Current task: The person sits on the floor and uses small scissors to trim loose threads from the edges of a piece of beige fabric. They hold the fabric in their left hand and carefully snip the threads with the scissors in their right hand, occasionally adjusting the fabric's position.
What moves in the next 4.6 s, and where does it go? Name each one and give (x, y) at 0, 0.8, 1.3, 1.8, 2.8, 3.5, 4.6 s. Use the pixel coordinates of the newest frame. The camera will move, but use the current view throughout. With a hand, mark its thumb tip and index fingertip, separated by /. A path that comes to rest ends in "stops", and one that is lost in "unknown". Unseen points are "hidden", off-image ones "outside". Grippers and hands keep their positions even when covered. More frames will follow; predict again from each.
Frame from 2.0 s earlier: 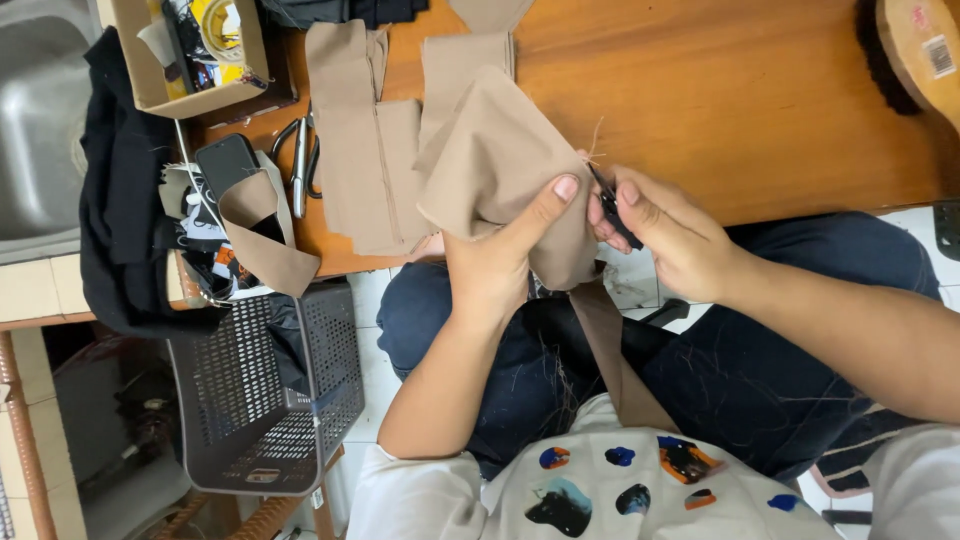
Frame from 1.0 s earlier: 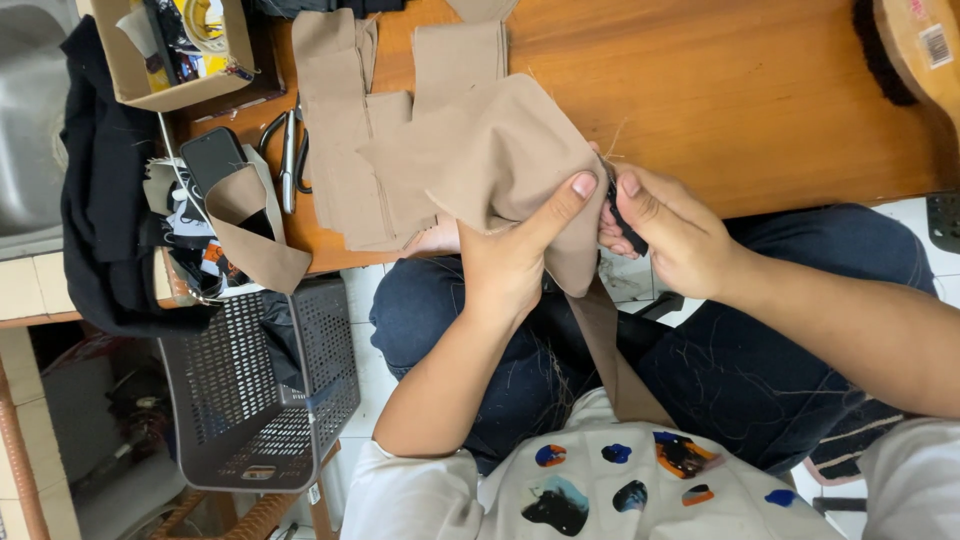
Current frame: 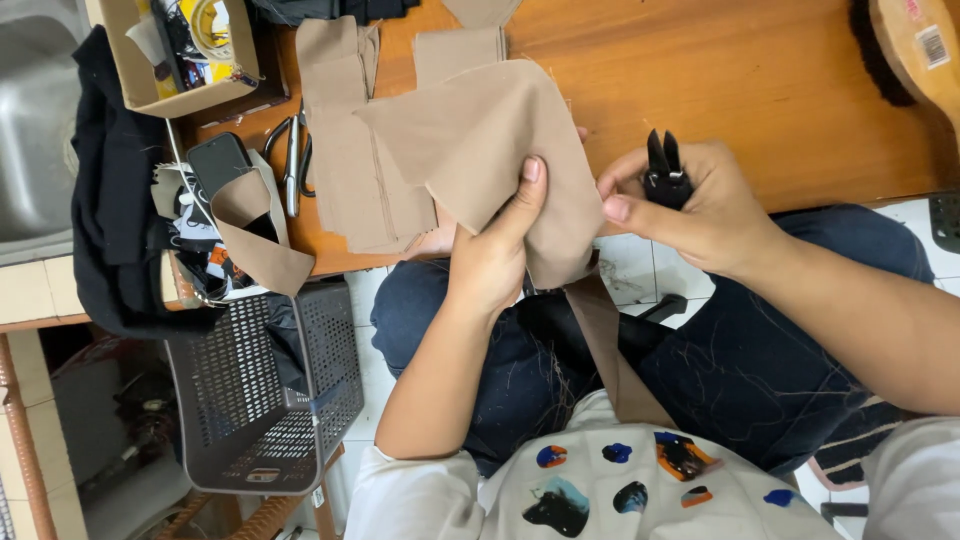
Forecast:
beige fabric piece: (502, 150) (499, 161) (511, 156) (525, 157) (492, 161) (494, 161) (525, 163)
small black thread snips: (665, 172) (636, 182) (611, 193) (618, 198) (673, 172) (693, 149) (740, 102)
left hand: (544, 155)/(544, 120) (538, 158)/(512, 115) (589, 162)/(535, 123) (600, 168)/(545, 128) (515, 192)/(509, 102) (493, 182)/(534, 123) (526, 183)/(557, 150)
right hand: (601, 206)/(596, 188) (641, 159)/(625, 196) (617, 166)/(598, 218) (618, 164)/(609, 219) (613, 200)/(634, 211) (629, 159)/(632, 156) (687, 105)/(661, 121)

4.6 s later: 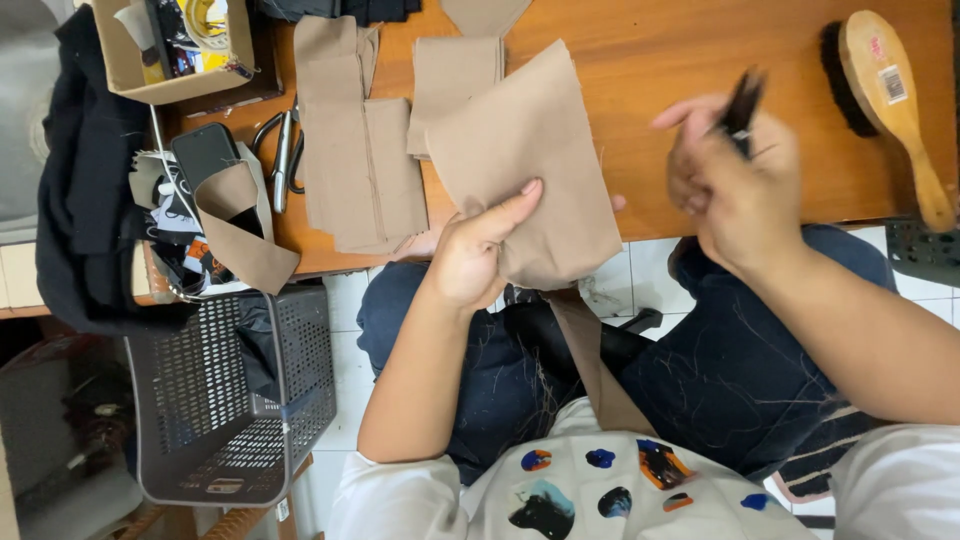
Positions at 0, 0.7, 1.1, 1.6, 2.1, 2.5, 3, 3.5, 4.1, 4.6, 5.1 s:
beige fabric piece: (533, 165) (535, 160) (510, 156) (532, 178) (528, 168) (552, 168) (562, 183) (571, 192) (574, 190) (577, 189) (572, 177)
small black thread snips: (738, 117) (720, 128) (752, 106) (754, 109) (676, 177) (677, 176) (689, 164) (715, 138) (700, 152) (686, 171) (697, 157)
left hand: (534, 183)/(562, 155) (547, 186)/(580, 170) (512, 169)/(587, 172) (523, 182)/(563, 115) (543, 221)/(570, 136) (547, 202)/(563, 172) (545, 216)/(555, 190) (553, 221)/(565, 198) (558, 218)/(573, 198) (563, 215)/(584, 186) (563, 213)/(574, 187)
right hand: (689, 117)/(663, 132) (653, 141)/(650, 146) (694, 107)/(698, 119) (692, 117)/(671, 115) (615, 208)/(621, 202) (614, 208)/(626, 196) (634, 181)/(629, 174) (648, 153)/(648, 155) (633, 168)/(639, 168) (619, 196)/(631, 181) (631, 178)/(637, 160)

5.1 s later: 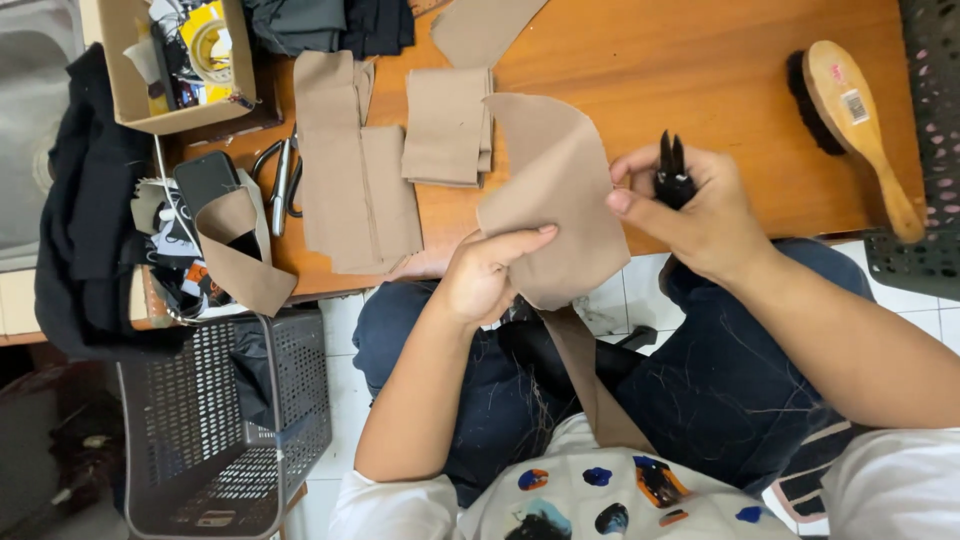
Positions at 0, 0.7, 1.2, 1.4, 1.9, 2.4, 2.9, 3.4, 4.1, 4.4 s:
beige fabric piece: (558, 195) (567, 194) (544, 184) (546, 183) (561, 184) (574, 197) (575, 195) (546, 296) (520, 416) (518, 367)
small black thread snips: (672, 174) (696, 149) (630, 195) (632, 194) (635, 199) (636, 197) (636, 195) (637, 277) (619, 404) (649, 394)
left hand: (550, 229)/(560, 205) (559, 230)/(569, 207) (536, 193)/(540, 160) (542, 196)/(542, 162) (563, 203)/(562, 170) (579, 190)/(592, 163) (568, 203)/(574, 175) (593, 326)/(599, 273) (561, 485)/(538, 401) (574, 414)/(564, 350)
right hand: (612, 195)/(618, 178) (630, 156)/(633, 152) (636, 162)/(603, 211) (641, 164)/(611, 217) (643, 160)/(614, 212) (645, 151)/(621, 213) (649, 157)/(628, 220) (582, 303)/(581, 275) (572, 437)/(585, 410) (590, 410)/(603, 388)

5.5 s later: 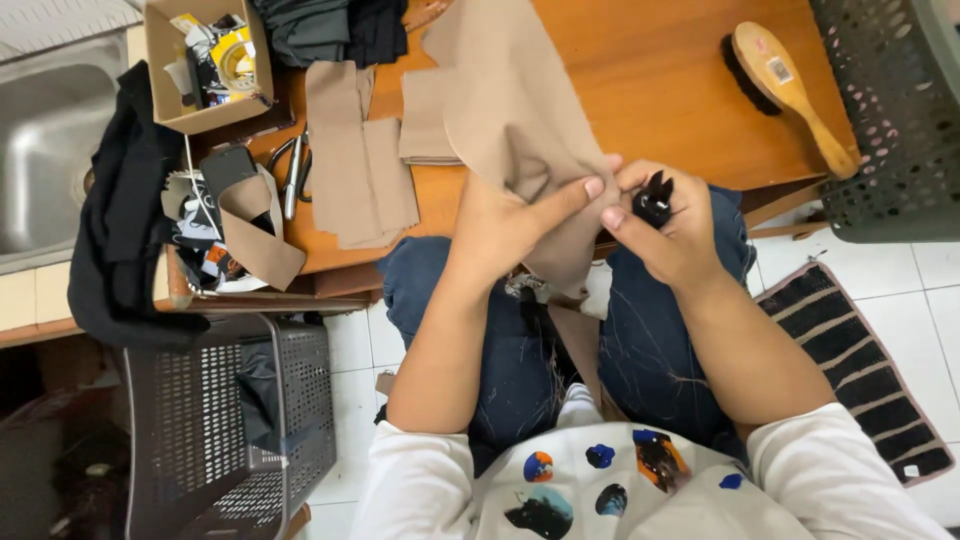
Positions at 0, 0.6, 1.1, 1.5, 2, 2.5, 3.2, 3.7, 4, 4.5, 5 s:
beige fabric piece: (522, 135) (516, 183) (523, 170) (530, 192) (534, 154) (533, 159) (553, 163) (538, 78) (507, 19) (521, 38) (508, 36)
small black thread snips: (653, 201) (617, 204) (641, 187) (665, 168) (640, 190) (647, 190) (693, 143) (667, 91) (637, 28) (631, 36) (584, 60)
left hand: (607, 198)/(563, 128) (563, 166)/(552, 148) (583, 174)/(559, 157) (575, 180)/(560, 174) (598, 187)/(594, 180) (505, 164)/(527, 137) (526, 158)/(543, 130) (510, 84)/(541, 62) outside/(488, 20) (559, 44)/(530, 14) (547, 31)/(511, 12)
right hand: (601, 208)/(617, 207) (631, 171)/(587, 202) (598, 186)/(599, 173) (609, 171)/(612, 168) (575, 208)/(587, 185) (589, 207)/(602, 194) (644, 146)/(635, 149) (609, 104)/(614, 99) (588, 57)/(592, 53) (588, 44)/(590, 39) (587, 33)/(566, 78)

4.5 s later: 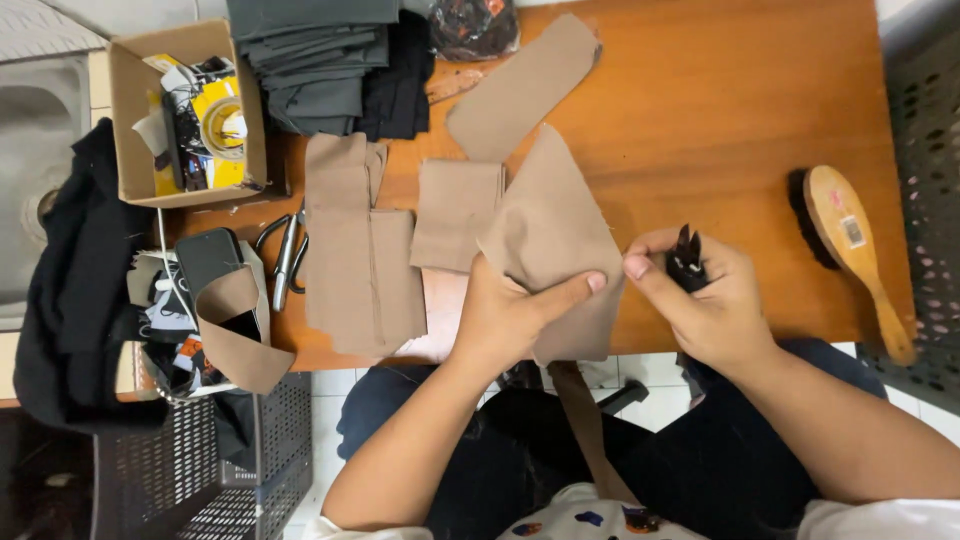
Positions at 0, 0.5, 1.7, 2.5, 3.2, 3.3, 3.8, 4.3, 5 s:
beige fabric piece: (555, 240) (541, 252) (534, 255) (524, 241) (531, 258) (530, 259) (533, 260) (531, 255) (543, 249)
small black thread snips: (686, 261) (627, 280) (618, 280) (614, 290) (613, 289) (612, 290) (612, 290) (616, 292) (621, 278)
left hand: (604, 280)/(568, 215) (591, 271)/(546, 213) (597, 264)/(547, 204) (596, 258)/(534, 209) (603, 257)/(532, 209) (604, 258)/(533, 209) (607, 263)/(539, 213) (610, 261)/(546, 213) (535, 253)/(512, 207)
right hand: (633, 259)/(634, 244) (635, 259)/(603, 288) (626, 256)/(604, 293) (621, 266)/(594, 299) (621, 260)/(590, 295) (622, 260)/(587, 292) (621, 264)/(594, 300) (620, 258)/(601, 303) (634, 244)/(607, 290)

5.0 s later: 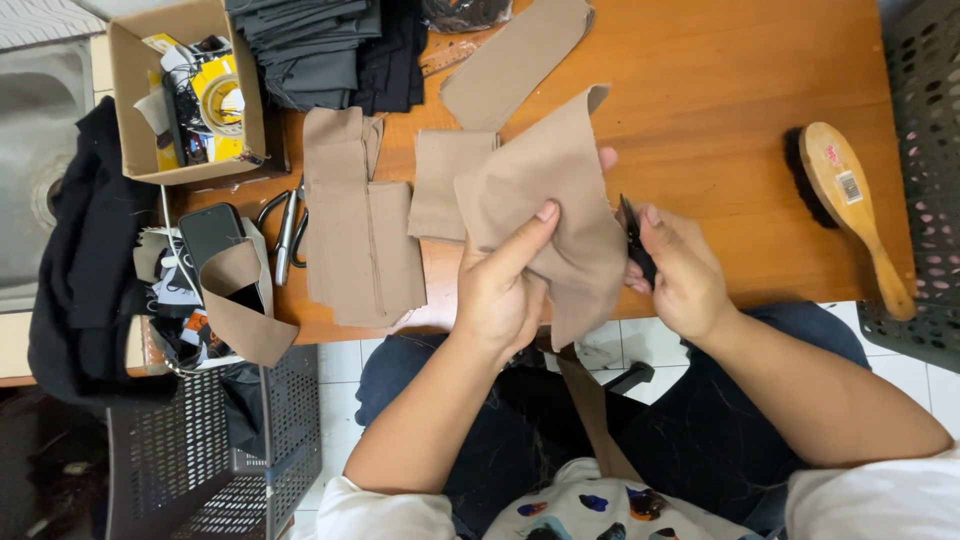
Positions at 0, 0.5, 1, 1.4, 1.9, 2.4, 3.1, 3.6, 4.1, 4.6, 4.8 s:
small black thread snips: (634, 243) (632, 246) (633, 248) (635, 246) (635, 239) (624, 241) (619, 253) (615, 246) (623, 254) (626, 260) (631, 259)
left hand: (546, 214)/(524, 166) (611, 221)/(550, 167) (627, 222)/(556, 168) (627, 225)/(556, 169) (626, 220)/(544, 159) (614, 211)/(540, 163) (607, 209)/(544, 170) (600, 205)/(553, 168) (614, 211)/(557, 171) (617, 214)/(559, 172) (621, 217)/(565, 175)
right hand: (649, 207)/(619, 255) (643, 215)/(608, 258) (651, 206)/(610, 265) (652, 207)/(612, 268) (653, 192)/(611, 247) (642, 204)/(593, 249) (637, 211)/(590, 256) (633, 211)/(606, 262) (642, 207)/(611, 274) stops

